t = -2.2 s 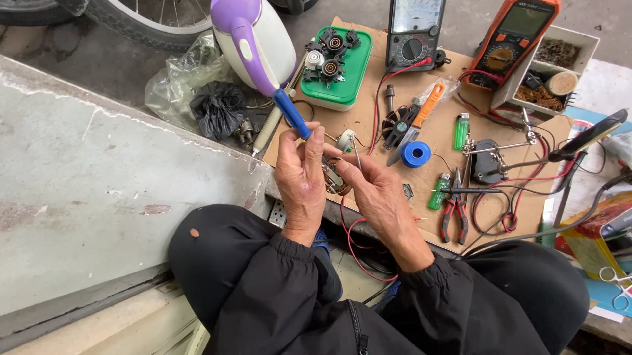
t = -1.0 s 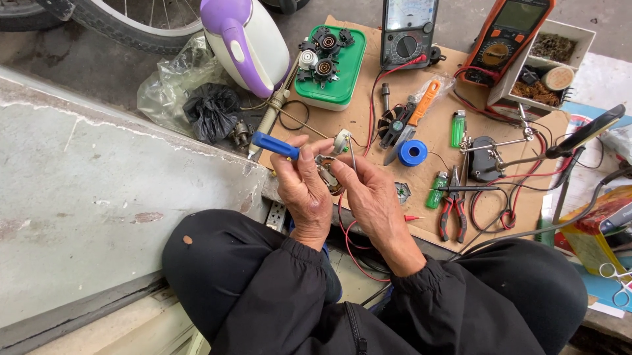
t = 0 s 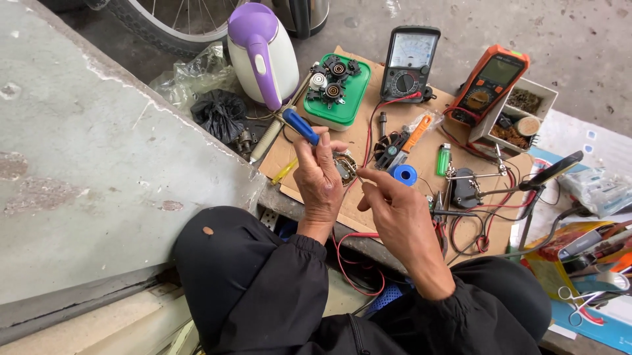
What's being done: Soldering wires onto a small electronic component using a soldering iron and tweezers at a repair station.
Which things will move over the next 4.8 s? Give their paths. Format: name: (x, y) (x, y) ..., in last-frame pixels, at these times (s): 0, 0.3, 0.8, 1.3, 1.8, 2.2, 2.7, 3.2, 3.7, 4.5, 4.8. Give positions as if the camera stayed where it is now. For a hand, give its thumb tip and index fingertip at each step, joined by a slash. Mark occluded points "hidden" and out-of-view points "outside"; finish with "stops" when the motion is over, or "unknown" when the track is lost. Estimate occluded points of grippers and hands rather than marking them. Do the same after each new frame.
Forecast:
blue-handled screwdriver: (304, 129) (302, 123) (303, 123) (305, 121) (306, 122) (308, 120) (309, 120) (307, 117) (306, 116) (313, 122) (311, 124)
thin metal tweezers: (359, 177) (352, 171) hidden hidden hidden hidden hidden hidden hidden (403, 193) (399, 197)
right hand: (367, 187)/(354, 173) (366, 181)/(353, 167) (359, 173)/(346, 167) (356, 178)/(344, 164) (359, 181)/(345, 165) (357, 182)/(342, 163) (357, 183)/(343, 161) (352, 184)/(340, 161) (351, 188)/(341, 164) (405, 201)/(397, 186) (399, 208)/(404, 187)

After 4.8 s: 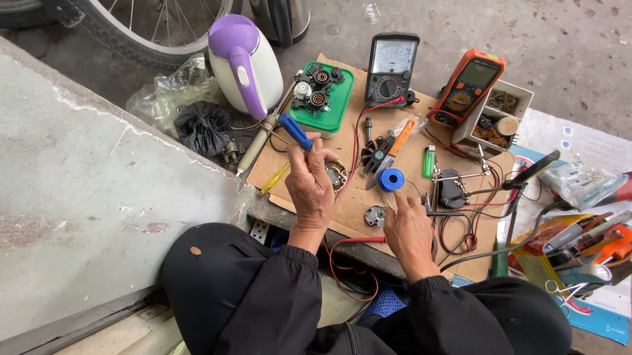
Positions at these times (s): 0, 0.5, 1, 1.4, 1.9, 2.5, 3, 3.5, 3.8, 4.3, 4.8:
blue-handled screwdriver: (297, 134) (307, 137) (314, 168) (310, 173) stops
round motor housing with copper coils: (335, 177) (345, 182) (359, 183) (326, 189) (309, 187) (323, 199) (275, 185) (273, 198) (283, 200) (321, 215) (331, 222)
thin metal tweezers: (388, 201) (389, 211) (390, 222) (391, 231) stops
red multimeter probe: (368, 240) (368, 240) (368, 240) (368, 240) (368, 240) (368, 240) (368, 240) (364, 236) (425, 247) (543, 235) (449, 266)
black multimeter probe: (444, 214) (444, 214) (444, 214) (444, 214) (444, 214) (434, 220) (399, 287) (428, 270) (446, 260) (586, 300) (456, 291)
left hand: (317, 146)/(320, 139) (325, 149)/(332, 142) (310, 177)/(289, 173) (323, 188)/(310, 168) (305, 186)/(300, 168) (317, 197)/(316, 182) (259, 190)/(260, 169) (256, 205)/(260, 182) (267, 206)/(271, 184) (310, 213)/(313, 197) (324, 220)/(324, 203)
right hand: (389, 212)/(392, 190) (355, 178)/(353, 164) (370, 180)/(361, 171) (337, 211)/(329, 188) (434, 218)/(421, 228) (430, 215)/(431, 222) (379, 284)/(380, 288) (365, 246)/(374, 245) (423, 244)/(431, 237) (533, 228)/(542, 216) (475, 247)/(463, 253)

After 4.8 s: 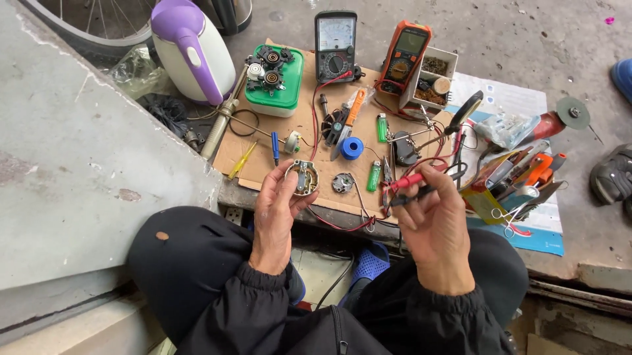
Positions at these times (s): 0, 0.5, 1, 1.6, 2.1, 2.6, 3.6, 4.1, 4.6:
round motor housing with copper coils: (301, 178) (314, 177) (312, 174) (313, 173) (316, 173) (315, 173) (319, 177) (312, 171) (316, 160)
red multimeter probe: (407, 181) (373, 173) (370, 171) (365, 169) (366, 168) (362, 167) (338, 154) (324, 135) (321, 120)
black multimeter probe: (415, 195) (397, 190) (392, 186) (387, 185) (384, 182) (381, 180) (355, 163) (335, 145) (331, 129)
left hand: (294, 175)/(292, 164) (312, 185)/(305, 161) (312, 182)/(303, 157) (320, 189)/(306, 157) (323, 189)/(308, 156) (324, 191)/(309, 157) (326, 194)/(311, 161) (323, 172)/(323, 145) (320, 146)/(321, 126)
right hand: (426, 167)/(418, 176) (360, 173)/(364, 165) (359, 170)/(361, 166) (356, 168)/(357, 164) (352, 166)/(354, 162) (349, 166)/(352, 161) (335, 159)/(346, 161) (314, 143)/(331, 150) (308, 135)/(325, 137)

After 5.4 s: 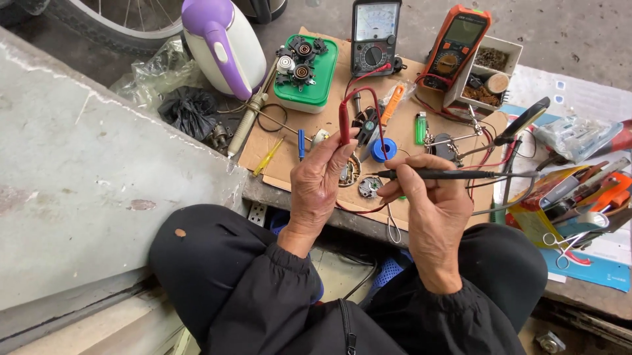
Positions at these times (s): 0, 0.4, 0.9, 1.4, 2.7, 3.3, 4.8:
red multimeter probe: (344, 125) (340, 126) (340, 134) (342, 140) (341, 142) (338, 139) (335, 142)
black multimeter probe: (430, 175) (408, 176) (413, 180) (411, 180) (397, 179) stops
left hand: (350, 146)/(355, 128) (349, 145)/(354, 129) (352, 150)/(355, 134) (351, 154)/(356, 138) (350, 161)/(351, 138) (348, 152)/(352, 138) (345, 161)/(348, 145)
right hand: (403, 166)/(410, 159) (381, 168)/(389, 163) (387, 169)/(392, 165) (381, 171)/(387, 168) (369, 175)/(372, 168) (368, 169)/(371, 167) (363, 171)/(366, 166)

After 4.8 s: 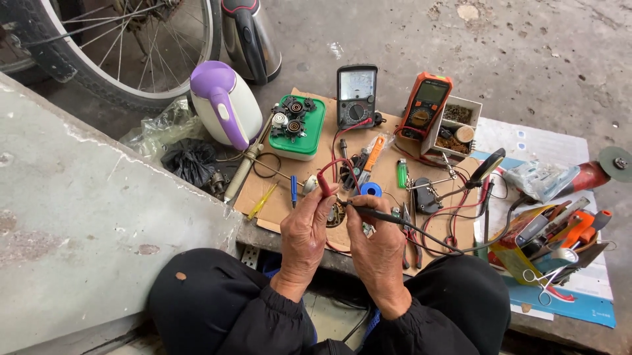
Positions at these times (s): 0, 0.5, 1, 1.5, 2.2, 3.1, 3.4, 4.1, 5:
round motor housing with copper coils: (334, 212) (329, 207) (323, 209) (317, 210) (321, 205) (327, 215) stops
red multimeter probe: (324, 185) (320, 179) (309, 187) (295, 181) (297, 195) (308, 211) stops
black multimeter probe: (376, 214) (372, 217) (360, 220) (351, 228) (350, 245) (372, 221) (372, 221) (374, 224) (372, 226)
left hand: (333, 202)/(335, 187) (325, 194)/(330, 180) (320, 198)/(321, 185) (310, 196)/(306, 187) (308, 202)/(309, 191) (317, 216)/(318, 203) (318, 217)/(319, 203) (319, 216)/(320, 203) (323, 224)/(322, 206)
right hand: (349, 210)/(352, 206) (346, 211)/(350, 207) (338, 210)/(342, 207) (331, 215)/(335, 210) (332, 222)/(336, 224) (344, 208)/(350, 208) (344, 209)/(352, 209) (344, 210)/(350, 211) (344, 217)/(347, 215)

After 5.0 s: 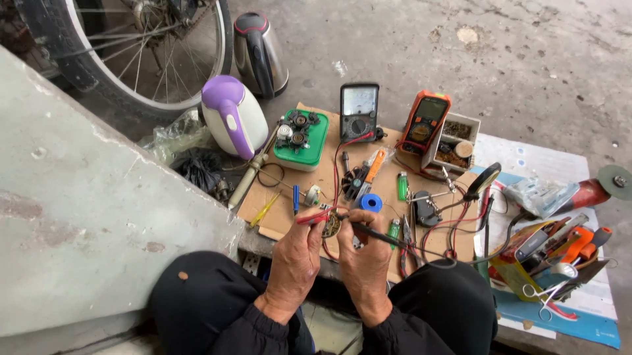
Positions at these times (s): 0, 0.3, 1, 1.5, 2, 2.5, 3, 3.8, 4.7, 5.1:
round motor housing with copper coils: (330, 223) (329, 222) (329, 222) (329, 221) (329, 220) (339, 217) (346, 215) (351, 207) stops
red multimeter probe: (314, 218) (314, 216) (315, 216) (315, 215) (315, 216) (336, 220) (343, 221) (350, 215) (346, 214) (341, 214)
black multimeter probe: (372, 233) (373, 229) (373, 228) (375, 230) (379, 230) (392, 242) (395, 248) (399, 246) (399, 238) (394, 236)
left hand: (324, 229)/(324, 211) (322, 223)/(324, 212) (323, 221)/(324, 209) (321, 222)/(322, 212) (324, 221)/(325, 207) (338, 223)/(342, 215) (346, 224)/(347, 212) (351, 215)/(355, 204) (349, 216)/(353, 203) (348, 216)/(349, 203)
right hand: (345, 223)/(348, 221) (350, 219)/(355, 219) (350, 218)/(356, 218) (349, 218)/(354, 218) (351, 219)/(355, 219) (365, 226)/(373, 227) (373, 235)/(380, 235) (375, 233)/(383, 230) (373, 223)/(381, 220) (372, 221)/(379, 218)

